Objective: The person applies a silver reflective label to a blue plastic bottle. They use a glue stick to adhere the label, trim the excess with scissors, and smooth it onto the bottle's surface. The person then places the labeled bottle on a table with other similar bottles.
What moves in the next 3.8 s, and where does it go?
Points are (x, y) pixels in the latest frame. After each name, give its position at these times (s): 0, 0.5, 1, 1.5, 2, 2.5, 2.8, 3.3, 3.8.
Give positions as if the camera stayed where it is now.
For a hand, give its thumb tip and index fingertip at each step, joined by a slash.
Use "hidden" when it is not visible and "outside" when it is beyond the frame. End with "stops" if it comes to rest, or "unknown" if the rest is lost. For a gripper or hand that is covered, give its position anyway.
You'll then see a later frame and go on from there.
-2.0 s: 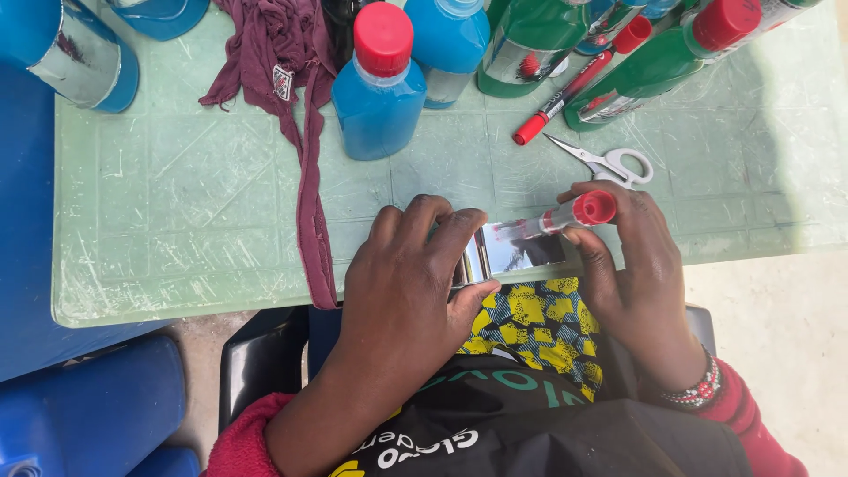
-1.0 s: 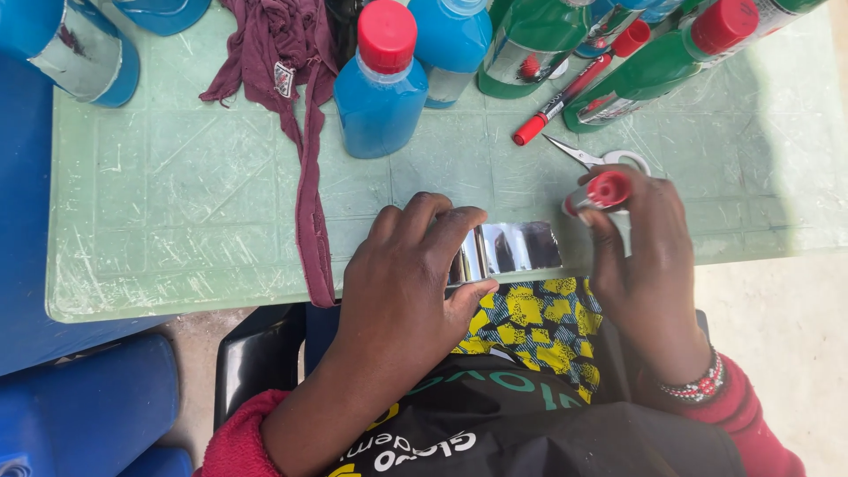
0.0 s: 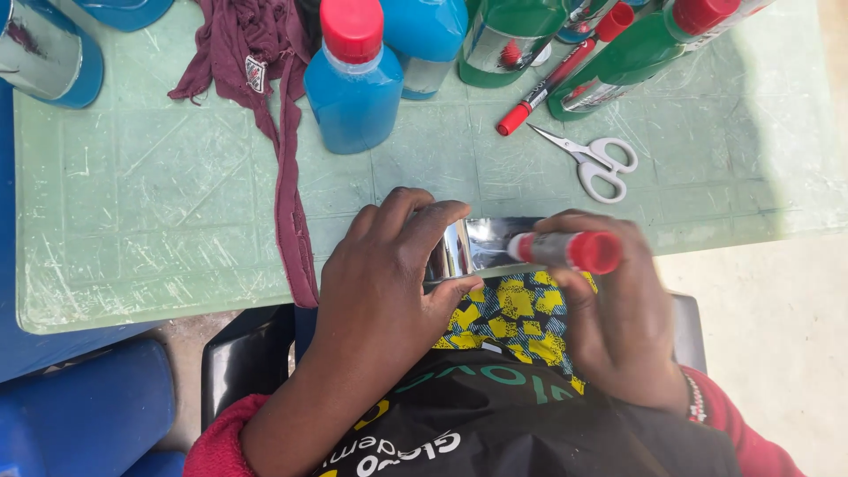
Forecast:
red and white glue stick: (563, 249) (621, 241) (539, 236) (569, 240) (579, 222) (490, 232) (630, 191) (491, 224) (599, 193)
roll of silver foil tape: (450, 249) (451, 247) (450, 249) (450, 249) (437, 248) (428, 248) (432, 247) stops
silver foil label strip: (497, 242) (507, 237) (497, 240) (498, 243) (500, 238) (472, 252) (497, 242) (470, 256) (496, 245)
left hand: (477, 288)/(463, 211) (474, 290)/(460, 210) (476, 287)/(460, 212) (475, 286)/(461, 209) (454, 296)/(441, 214) (441, 294)/(425, 217) (442, 296)/(430, 213) (445, 292)/(434, 214) (434, 290)/(434, 213)
right hand: (566, 273)/(558, 231) (612, 257)/(610, 238) (541, 248)/(538, 223) (568, 257)/(557, 218) (574, 235)/(568, 215) (502, 249)/(494, 222) (620, 203)/(660, 174) (494, 242)/(493, 212) (591, 207)/(602, 189)

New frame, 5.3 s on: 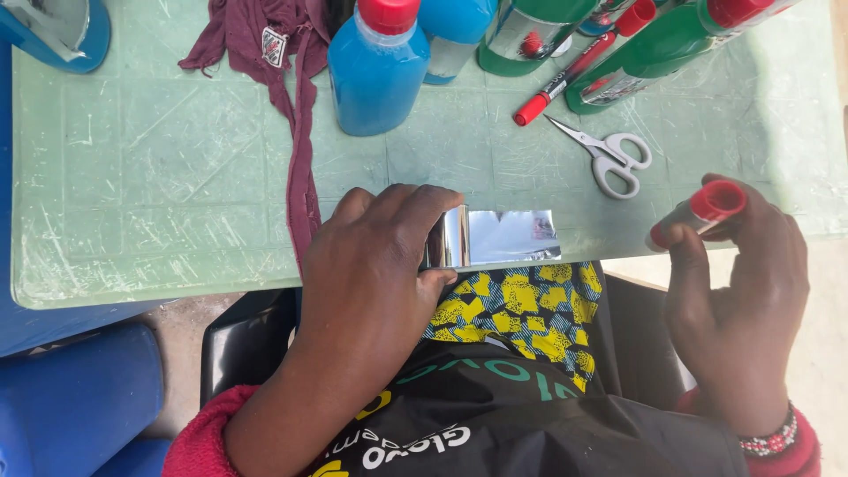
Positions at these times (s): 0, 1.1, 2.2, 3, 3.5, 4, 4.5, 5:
red and white glue stick: (694, 216) (590, 151) (632, 224) (665, 177) (611, 118) (645, 121) stops
left hand: (447, 285)/(452, 200) (450, 290)/(459, 199) (452, 289)/(458, 199) (451, 291)/(458, 198) (450, 289)/(459, 196) (453, 290)/(462, 195) (453, 288)/(469, 194) (501, 276)/(459, 193)
right hand: (677, 223)/(687, 213) (566, 174)/(600, 135) (605, 244)/(633, 196) (647, 196)/(677, 136) (631, 141)/(627, 111) (560, 282)/(569, 235) (572, 264)/(562, 252) (653, 188)/(636, 155)

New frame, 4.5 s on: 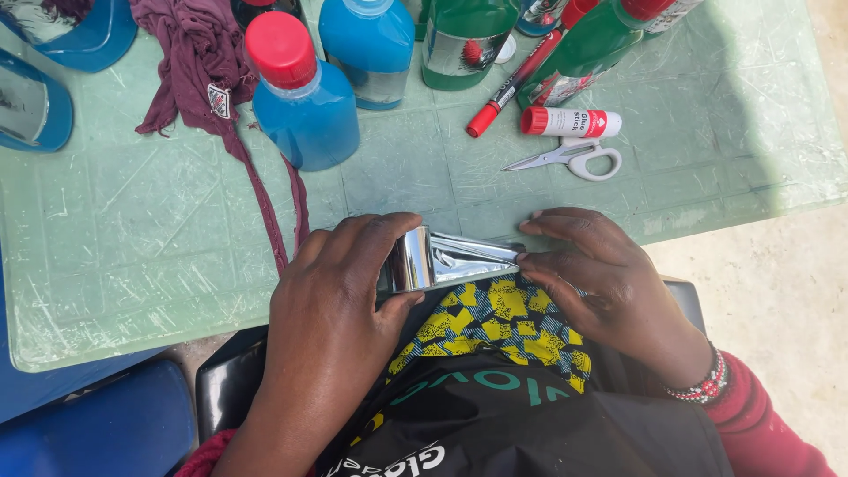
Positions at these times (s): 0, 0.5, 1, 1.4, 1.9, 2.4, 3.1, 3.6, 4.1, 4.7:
red and white glue stick: (571, 123) (571, 123) (571, 123) (571, 123) (571, 123) (571, 123) (612, 100) (614, 94) (644, 55) (613, 82)
white-handled scissors: (567, 156) (567, 156) (562, 164) (574, 186) (601, 199) (589, 257) (651, 129) (650, 79) (681, 55) (648, 215)
roll of silver foil tape: (411, 260) (405, 261) (425, 262) (439, 262) (454, 262) (453, 257) (450, 249) (443, 254) (441, 251) (427, 229)
silver foil label strip: (474, 258) (477, 251) (506, 251) (502, 258) (477, 264) (486, 260) (491, 216) (492, 217) (489, 229) (488, 216)
left hand: (419, 311)/(416, 221) (458, 296)/(405, 221) (464, 241)/(477, 212) (491, 241)/(454, 224) (457, 278)/(482, 242) (473, 250)/(473, 244) (472, 205)/(462, 211) (472, 208)/(460, 231) (481, 220)/(459, 223) (459, 210)/(457, 207)
right hand: (533, 275)/(523, 263) (612, 187)/(589, 157) (607, 198)/(578, 160) (598, 200)/(586, 182) (612, 231)/(606, 202) (586, 290)/(578, 247) (642, 140)/(652, 106) (631, 105)/(626, 67) (660, 80)/(674, 35) (626, 250)/(639, 202)

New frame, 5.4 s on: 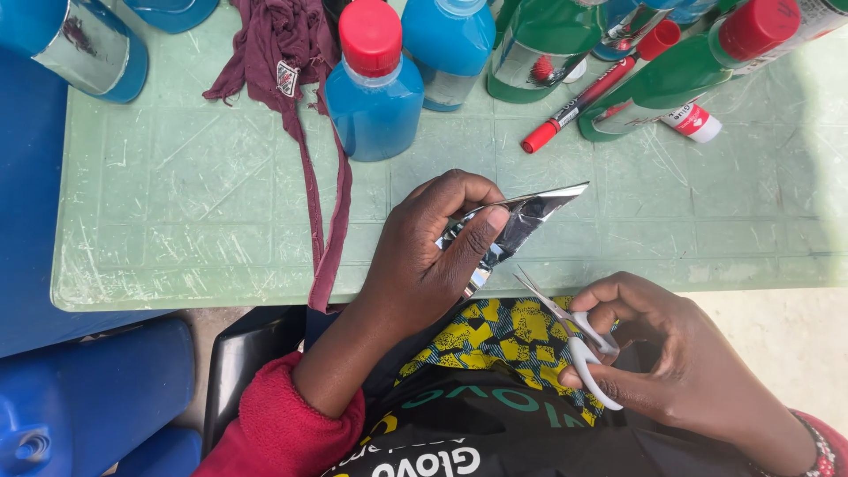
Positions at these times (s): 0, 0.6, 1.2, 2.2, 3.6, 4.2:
white-handled scissors: (570, 325) (541, 286) (538, 272) (622, 201) (617, 191) (617, 191)
roll of silver foil tape: (470, 272) (476, 270) (479, 268) (478, 266) (717, 153) (704, 153)
silver foil label strip: (533, 212) (542, 201) (537, 194) (530, 188) (483, 268) (485, 289)
left hand: (499, 209)/(498, 210) (499, 208)/(500, 204) (501, 201)/(500, 199) (501, 190)/(495, 192) (452, 263)/(460, 271) (469, 283)/(480, 286)
right hand: (574, 366)/(572, 316) (542, 327)/(543, 284) (539, 314)/(542, 267) (638, 235)/(647, 205) (704, 165)/(763, 117) (531, 264)/(526, 260)

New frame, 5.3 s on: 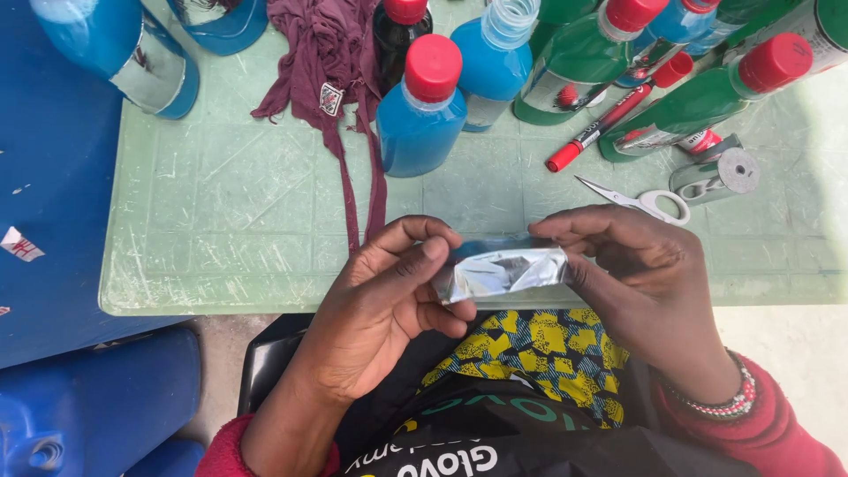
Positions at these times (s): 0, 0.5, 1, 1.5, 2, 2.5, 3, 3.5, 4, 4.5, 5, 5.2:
silver foil label strip: (504, 269) (485, 157) (485, 286) (458, 209) (410, 168) (409, 160) (419, 156) (419, 162) (415, 160) (414, 155) stops
left hand: (433, 245)/(451, 246) (421, 228)/(397, 198) (501, 349)/(495, 244) (411, 235)/(407, 231) (371, 170)/(364, 170) (366, 151)/(356, 156) (372, 157)/(355, 140) (374, 178)/(362, 141) (375, 173)/(364, 136) (374, 164)/(375, 130) (355, 151)/(379, 129) (362, 145)/(372, 126)
right hand: (563, 255)/(540, 232) (476, 174)/(490, 182) (510, 313)/(517, 306) (494, 206)/(507, 209) (456, 156)/(454, 156) (453, 150)/(450, 155) (458, 165)/(454, 149) (450, 171)/(458, 176) (453, 147)/(457, 155) (467, 153)/(470, 149) (450, 146)/(457, 130) (452, 140)/(454, 132)

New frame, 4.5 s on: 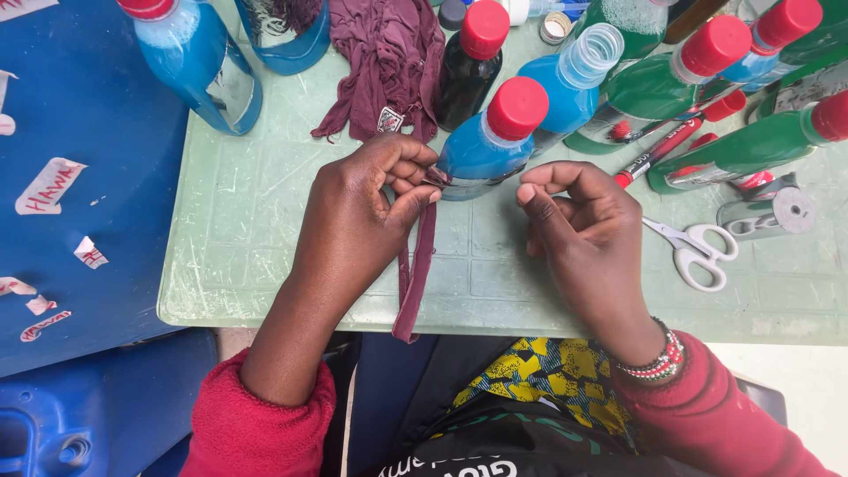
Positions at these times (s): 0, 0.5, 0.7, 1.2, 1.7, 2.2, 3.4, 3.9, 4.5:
silver foil label strip: (474, 183) (471, 178) (469, 181) (481, 178) (478, 180) (473, 181) (476, 213) (512, 203) (549, 258)
small blue bottle with red cap: (486, 146) (485, 138) (484, 144) (487, 133) (483, 143) (479, 143) (497, 165) (487, 168) (517, 212)
left hand: (433, 190)/(439, 158) (416, 176)/(442, 156) (422, 170)/(435, 152) (469, 221)/(440, 164) (471, 189)/(445, 130) (433, 183)/(444, 147) (458, 218)/(459, 159) (499, 194)/(476, 151) (517, 234)/(507, 197)
right hand: (526, 183)/(527, 178) (510, 176)/(516, 159) (514, 171)/(514, 161) (518, 196)/(521, 155) (514, 186)/(515, 156) (510, 183)/(511, 155) (557, 188)/(541, 147) (524, 246)/(557, 181) (614, 268)/(562, 202)

